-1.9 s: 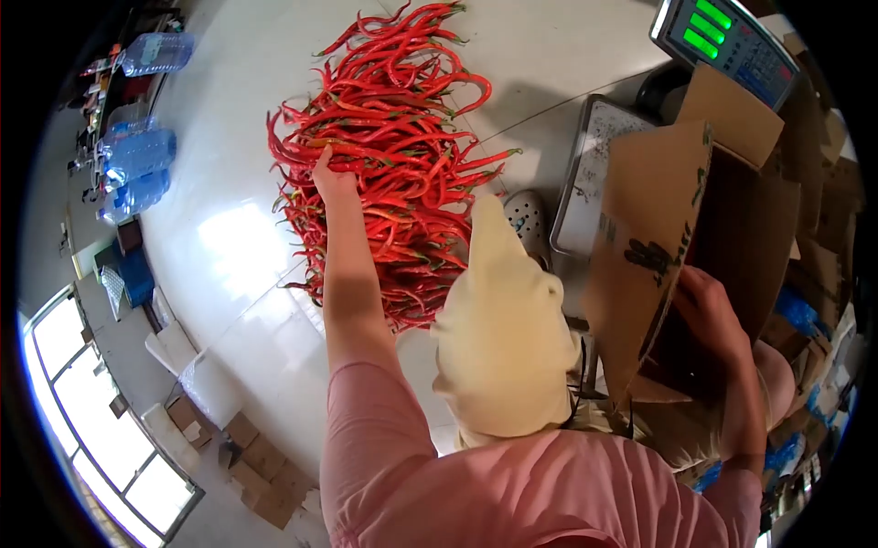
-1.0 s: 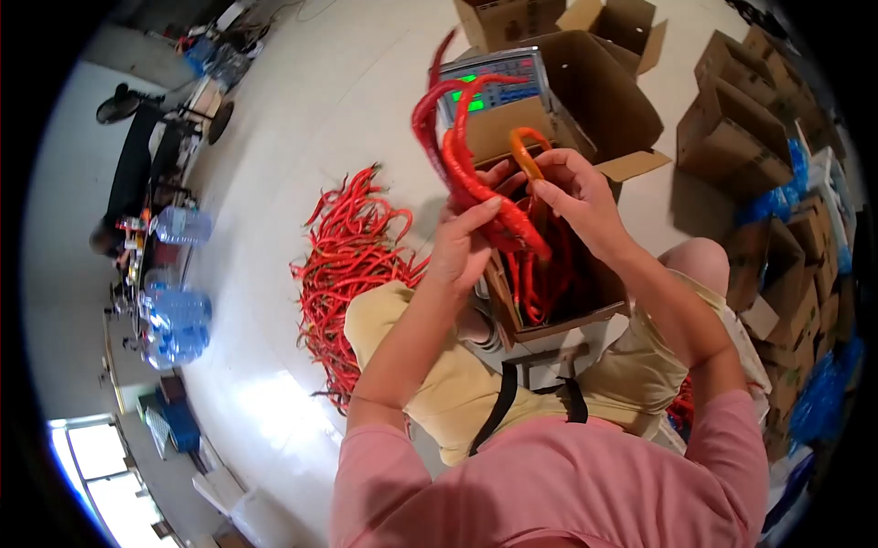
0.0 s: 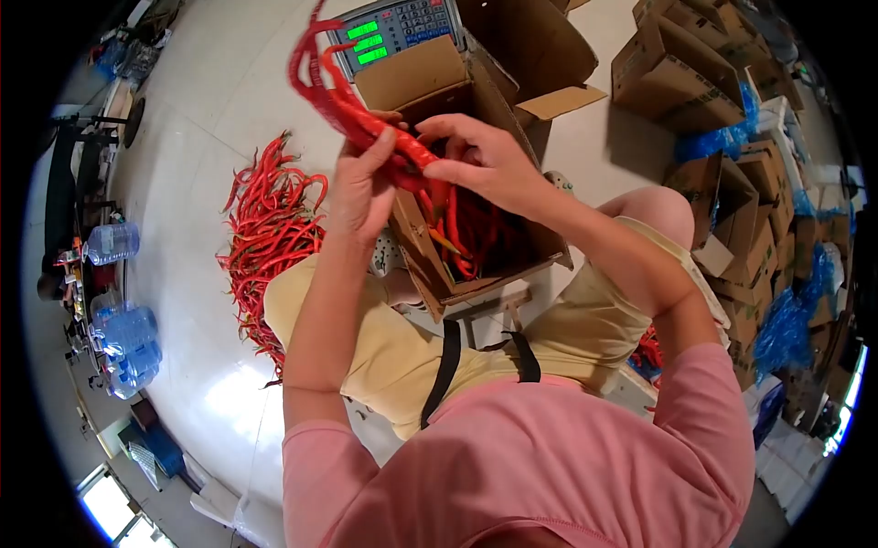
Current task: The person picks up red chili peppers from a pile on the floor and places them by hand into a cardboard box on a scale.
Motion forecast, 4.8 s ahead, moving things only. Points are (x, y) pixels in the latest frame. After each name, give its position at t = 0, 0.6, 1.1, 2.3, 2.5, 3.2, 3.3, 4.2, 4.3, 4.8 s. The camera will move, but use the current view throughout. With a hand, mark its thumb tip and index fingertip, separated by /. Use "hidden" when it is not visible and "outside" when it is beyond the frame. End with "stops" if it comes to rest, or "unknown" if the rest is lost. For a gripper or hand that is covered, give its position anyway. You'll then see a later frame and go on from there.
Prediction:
bunch of red chili peppers: (357, 123) (344, 115) (311, 112) (317, 119) (310, 124) (350, 121) (402, 115) (464, 142) hidden hidden
red chili pepper: (405, 144) (479, 71) (467, 145) hidden hidden hidden hidden hidden hidden hidden
red chili pepper: hidden hidden hidden (528, 96) (545, 89) (464, 167) hidden hidden hidden hidden
red chili pepper: hidden hidden hidden hidden hidden hidden hidden (464, 123) (487, 142) (494, 153)
left hand: (388, 132)/(387, 115) (379, 126)/(366, 98) (334, 120)/(322, 82) (343, 125)/(342, 99) (329, 120)/(337, 94) (360, 117)/(392, 104) (422, 137)/(443, 133) (467, 173)/(462, 140) (463, 171)/(467, 140) (282, 134)/(274, 116)
right hand: (434, 163)/(427, 136) (502, 89)/(481, 75) (480, 137)/(472, 121) (514, 124)/(506, 107) (532, 107)/(526, 90) (477, 169)/(476, 144) (464, 139)/(457, 116) (464, 137)/(457, 122) (473, 125)/(466, 114) (471, 142)/(475, 126)

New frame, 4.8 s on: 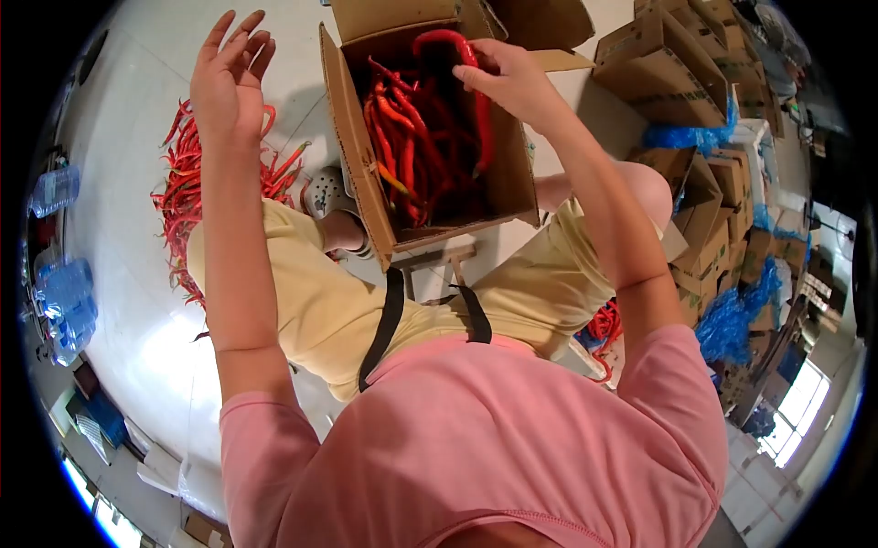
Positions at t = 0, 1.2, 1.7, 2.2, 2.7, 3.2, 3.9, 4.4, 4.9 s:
bunch of red chili peppers: hidden hidden hidden hidden (207, 187) (144, 219) (224, 41) (211, 40) (242, 32)
red chili pepper: hidden hidden hidden hidden hidden hidden hidden (500, 31) (434, 118)
left hand: (239, 37)/(235, 19) (214, 204)/(213, 207) (205, 180)/(206, 200) (199, 168)/(202, 194) (207, 175)/(208, 191) (147, 208)/(144, 202) (229, 25)/outside (117, 49)/(141, 7) (172, 23)/outside
right hand: (457, 73)/(462, 58) (409, 117)/(382, 82) (396, 107)/(376, 79) (397, 98)/(382, 79) (403, 95)/(386, 77) (385, 90)/(360, 69) (368, 95)/(366, 55) (512, 18)/(494, 12) (462, 73)/(454, 69)

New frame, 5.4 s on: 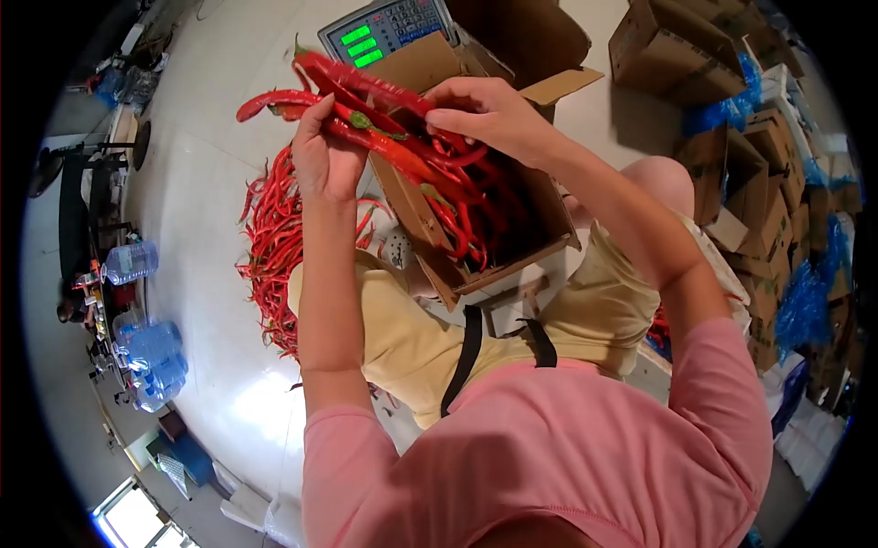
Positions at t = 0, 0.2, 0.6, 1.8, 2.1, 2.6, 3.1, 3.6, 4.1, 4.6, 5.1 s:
bunch of red chili peppers: (359, 121) (346, 132) (376, 119) (381, 133) (338, 135) (378, 142) (383, 139) hidden hidden hidden hidden
red chili pepper: (398, 96) (453, 61) hidden hidden hidden hidden hidden hidden hidden hidden hidden
red chili pepper: hidden hidden hidden (475, 41) (455, 101) hidden hidden hidden hidden hidden hidden
red chili pepper: hidden hidden hidden hidden hidden (368, 118) (387, 111) (465, 93) hidden hidden hidden
red chili pepper: hidden hidden hidden (386, 136) (364, 145) (389, 157) (387, 151) (351, 173) (386, 154) (482, 142) hidden
left hand: (329, 100)/(338, 72) (305, 109)/(313, 78) (369, 110)/(382, 73) (380, 95)/(391, 84) (298, 105)/(306, 88) (340, 102)/(361, 69) (348, 102)/(377, 78) (290, 119)/(307, 99) (328, 107)/(352, 98) (294, 130)/(301, 119) (178, 279)/(170, 274)
right hand: (435, 120)/(426, 112) (467, 94)/(456, 91) (437, 124)/(428, 111) (480, 80)/(472, 70) (481, 143)/(478, 132) (425, 164)/(413, 151) (427, 131)/(414, 125) (458, 113)/(458, 112) (416, 170)/(405, 151) (476, 121)/(470, 112) (480, 155)/(466, 121)

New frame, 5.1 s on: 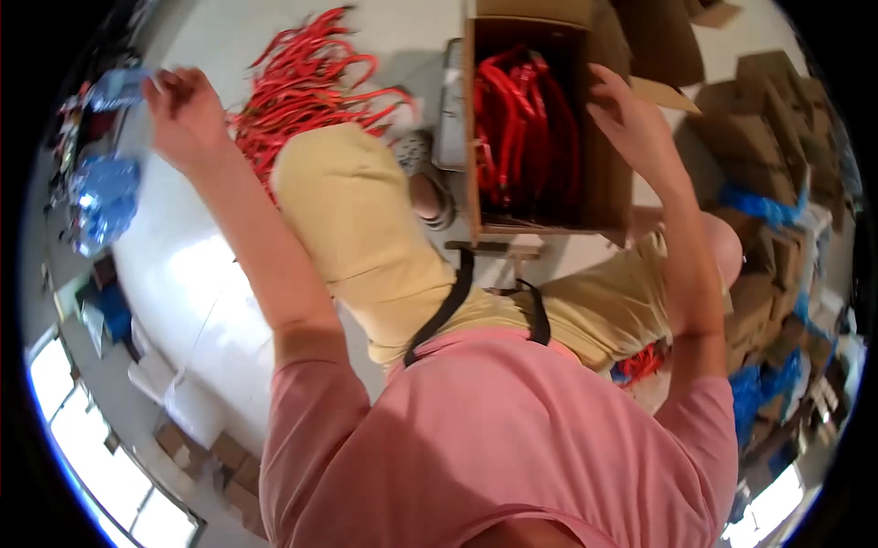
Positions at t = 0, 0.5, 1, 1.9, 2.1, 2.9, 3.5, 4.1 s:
bunch of red chili peppers: hidden hidden hidden hidden hidden (265, 128) outside outside
left hand: (157, 93)/(150, 85) (341, 245)/(342, 238) (279, 166)/(276, 157) (284, 157)/(278, 141) (288, 153)/(276, 142) (275, 138)/(266, 132) outside outside
right hand: (594, 110)/(596, 70) (534, 130)/(522, 94) (516, 107)/(499, 83) (518, 78)/(504, 68) (517, 78)/(503, 69) (516, 69)/(496, 59) (558, 34)/outside (658, 35)/(652, 27)

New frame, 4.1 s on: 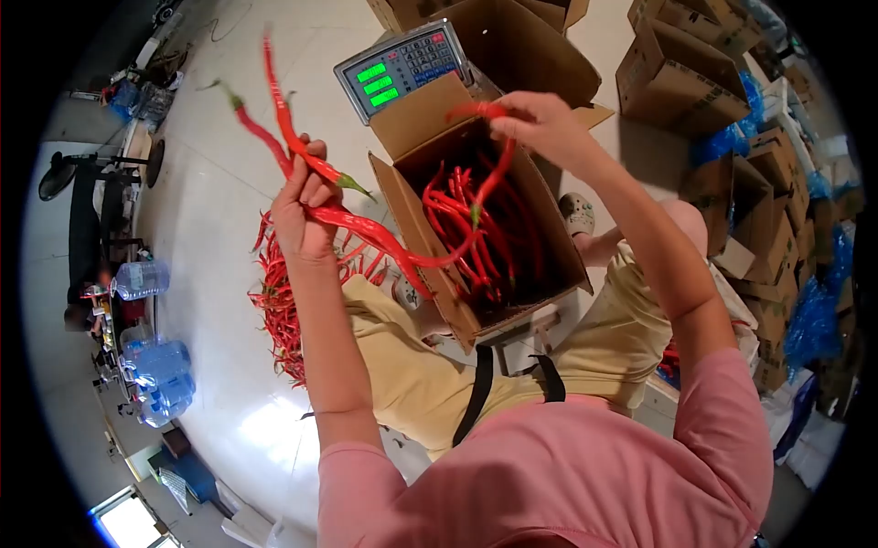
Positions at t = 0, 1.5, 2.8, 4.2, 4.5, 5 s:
bunch of red chili peppers: (313, 178) (421, 170) hidden hidden hidden hidden
red chili pepper: hidden (435, 176) (496, 244) hidden hidden hidden
left hand: (296, 159)/(303, 137) (377, 138)/(404, 131) (294, 173)/(297, 161) (365, 409)/(362, 404) (383, 413)/(379, 406) (353, 377)/(352, 372)
right hand: (494, 117)/(491, 110) (452, 203)/(448, 183) (507, 253)/(505, 239) (519, 287)/(485, 276) (516, 333)/(477, 325) (496, 359)/(462, 354)

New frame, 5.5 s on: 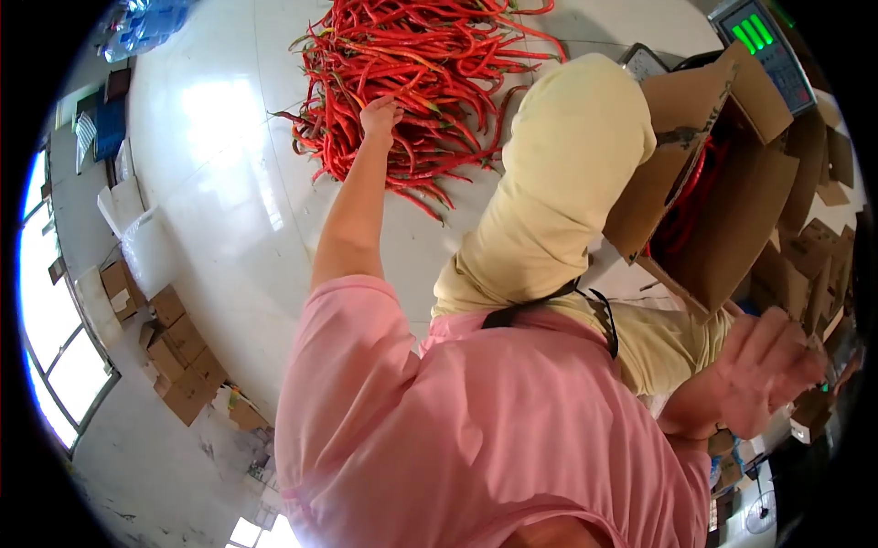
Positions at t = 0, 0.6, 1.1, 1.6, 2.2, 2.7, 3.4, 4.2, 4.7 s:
bunch of red chili peppers: hidden hidden hidden (382, 92) (377, 63) outside (783, 156) (763, 141) (762, 148)
left hand: (393, 102)/(392, 98) (376, 95)/(365, 88) (389, 91)/(384, 69) (392, 120)/(393, 81) (378, 79)/(360, 59) unknown
right hand: (746, 384)/(784, 383) (733, 288)/(757, 240) (730, 273)/(747, 227) (728, 281)/(744, 234) (735, 292)/(752, 247) (816, 336)/(845, 315) (823, 241)/(824, 209) (770, 228)/(774, 204) (781, 223)/(775, 193)

